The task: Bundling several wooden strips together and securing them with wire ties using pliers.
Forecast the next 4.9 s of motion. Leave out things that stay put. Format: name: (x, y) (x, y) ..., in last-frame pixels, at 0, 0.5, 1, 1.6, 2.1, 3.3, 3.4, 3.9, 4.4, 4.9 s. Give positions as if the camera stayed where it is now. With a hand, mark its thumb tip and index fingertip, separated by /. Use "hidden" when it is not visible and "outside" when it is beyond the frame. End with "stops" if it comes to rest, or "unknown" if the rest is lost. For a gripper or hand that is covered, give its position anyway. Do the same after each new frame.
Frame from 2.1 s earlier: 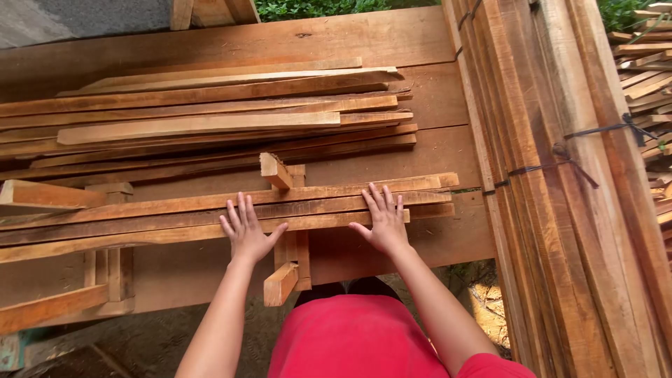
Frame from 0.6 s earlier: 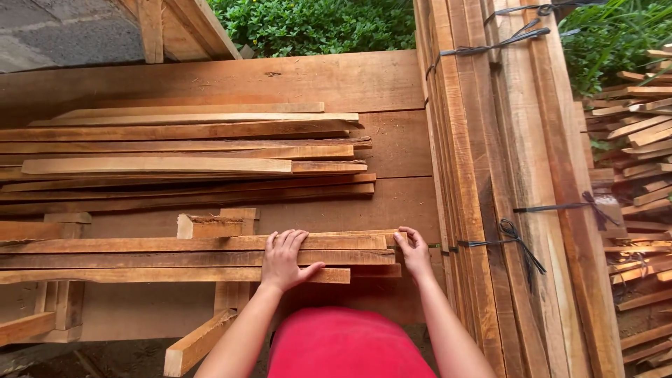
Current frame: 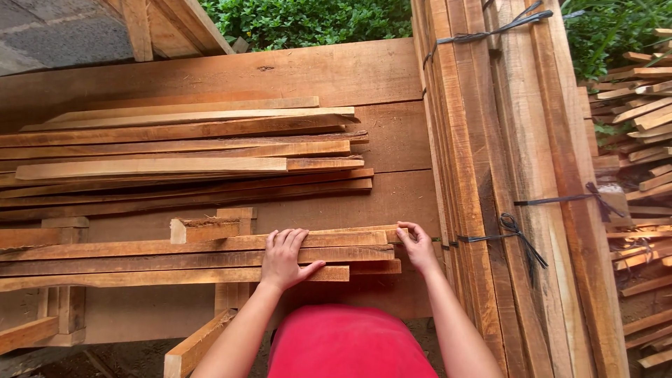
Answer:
left hand: (323, 262)/(308, 230) (323, 262)/(307, 230) (324, 262)/(309, 234) (326, 262)/(308, 231) (324, 263)/(311, 233) (323, 264)/(312, 232) (323, 266)/(313, 233) (323, 260)/(315, 230) (323, 290)/(329, 248) (318, 279)/(329, 258)
right hand: (398, 230)/(400, 224) (395, 229)/(407, 221) (370, 241)/(375, 231) (369, 242)/(375, 232) (382, 241)/(385, 234) (382, 251)/(386, 255) (384, 252)/(391, 264) (414, 244)/(405, 242) (442, 230)/(418, 228) (406, 228)/(406, 226)

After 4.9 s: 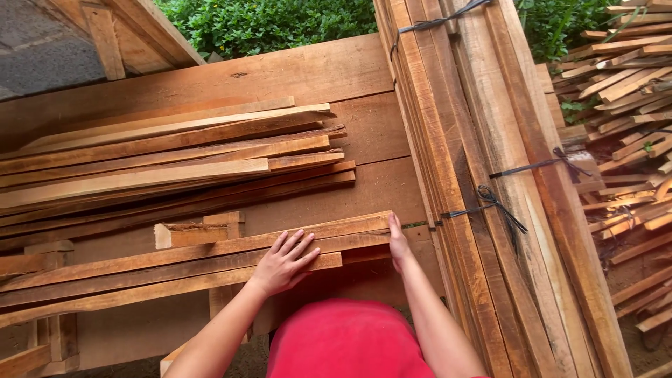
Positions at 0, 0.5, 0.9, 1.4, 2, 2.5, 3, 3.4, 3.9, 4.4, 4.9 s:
left hand: (310, 273)/(319, 250) (310, 274)/(318, 251) (307, 275)/(317, 249) (307, 276)/(319, 247) (307, 275)/(315, 239) stops
right hand: (391, 213)/(392, 213) (377, 236)/(389, 232) (390, 234)/(395, 232) (412, 214)/(401, 221) (391, 206)/(390, 206) (382, 244)/(375, 251) (381, 244)/(388, 252) (391, 245)/(396, 251) (433, 232)/(421, 228) (405, 215)/(399, 210) (401, 217)/(398, 214)

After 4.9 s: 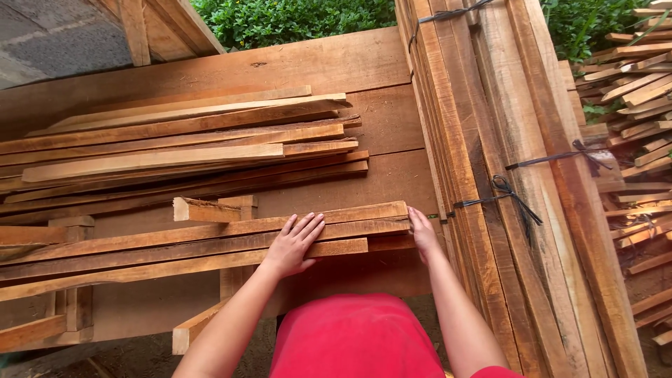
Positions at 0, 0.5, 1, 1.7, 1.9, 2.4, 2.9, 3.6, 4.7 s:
bundle of wooden strips: (189, 249) (190, 249) (193, 250) (195, 248) (193, 246) (195, 247) (192, 248) (192, 248) (138, 256)
left hand: (313, 263)/(324, 222) (320, 258)/(330, 231) (323, 257)/(325, 239) (320, 257)/(321, 242) (325, 256)/(326, 240) (368, 252)/(371, 233) (310, 262)/(302, 215) (312, 263)/(304, 215) (204, 272)/(191, 224)
right hand: (411, 207)/(407, 206) (407, 239)/(414, 233) (403, 241)/(411, 231) (402, 235)/(406, 230) (417, 232)/(406, 226) (410, 223)/(408, 222) (398, 222)/(400, 225) (408, 197)/(400, 195) (324, 260)/(316, 209)

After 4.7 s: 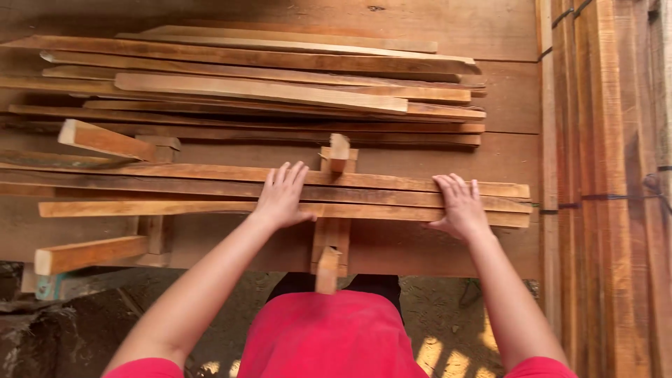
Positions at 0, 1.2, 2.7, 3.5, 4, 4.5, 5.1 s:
bundle of wooden strips: (250, 191) (252, 191) (235, 204) (218, 199) (228, 190) (233, 191) (232, 195)
left hand: (314, 219)/(306, 168) (262, 225)/(255, 174) (219, 185)/(231, 197) (187, 176)/(206, 193) (218, 218)/(202, 160) (216, 208)/(215, 160) (211, 208)/(212, 161)
right hand: (431, 228)/(435, 176) (292, 226)/(281, 165) (256, 180)/(275, 182) (207, 179)/(231, 170) (239, 220)/(244, 169) (243, 214)/(244, 159) (241, 210)/(236, 158)

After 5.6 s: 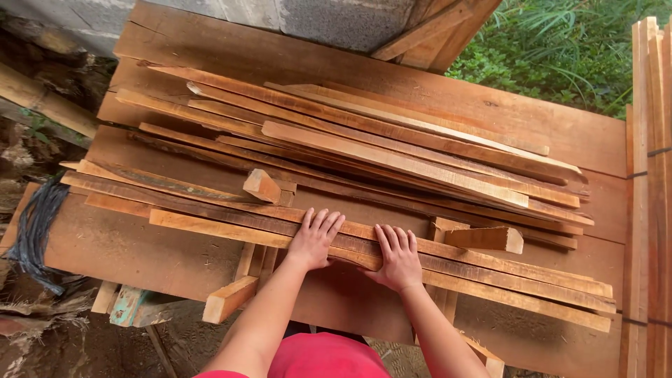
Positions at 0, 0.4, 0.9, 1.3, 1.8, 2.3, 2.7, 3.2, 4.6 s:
bundle of wooden strips: (328, 239) (323, 236) (326, 223) (326, 223) (326, 223) (326, 223) (326, 223) (326, 223) (319, 229)
black plastic tie: hidden hidden hidden hidden hidden hidden (57, 198) (43, 161) (199, 236)
left hand: (323, 262)/(341, 216) (348, 264)/(342, 213) (195, 218)/(196, 200) (67, 224)/(69, 222) (31, 219)/(28, 218) (25, 217)/(27, 217) (41, 228)/(48, 227) (66, 230)/(66, 229) (197, 226)/(216, 223)
right hand: (364, 274)/(377, 225) (360, 273)/(376, 225) (174, 234)/(180, 215) (50, 225)/(71, 212) (55, 224)/(62, 222) (49, 217)/(62, 212) (61, 209)/(67, 210) (79, 172)/(76, 174) (211, 176)/(238, 186)

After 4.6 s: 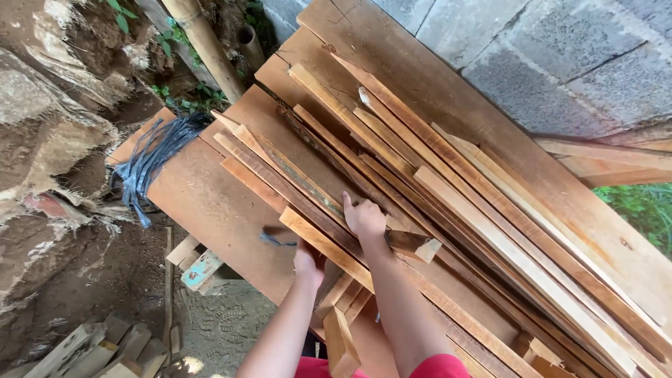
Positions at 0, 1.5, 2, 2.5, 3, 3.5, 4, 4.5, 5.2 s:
bundle of wooden strips: (410, 289) (423, 305) stops
black plastic tie: (299, 244) (346, 208) (370, 202) (349, 234) (355, 224) (351, 222) (349, 224) stops
left hand: (299, 231)/(312, 232) (350, 214)/(347, 235) (366, 256)/(371, 249) (377, 201)/(364, 207) (363, 213)/(358, 215) (355, 217)/(351, 218) (354, 219)/(350, 221) (356, 217)/(353, 221) (340, 235)/(339, 247)
right hand: (344, 196)/(357, 213) (354, 228)/(347, 220) (363, 212)/(361, 207) (358, 223)/(354, 225) (364, 211)/(356, 220) (364, 224)/(363, 219) (360, 224)/(356, 226) (360, 223)/(356, 214) (364, 205)/(356, 212)

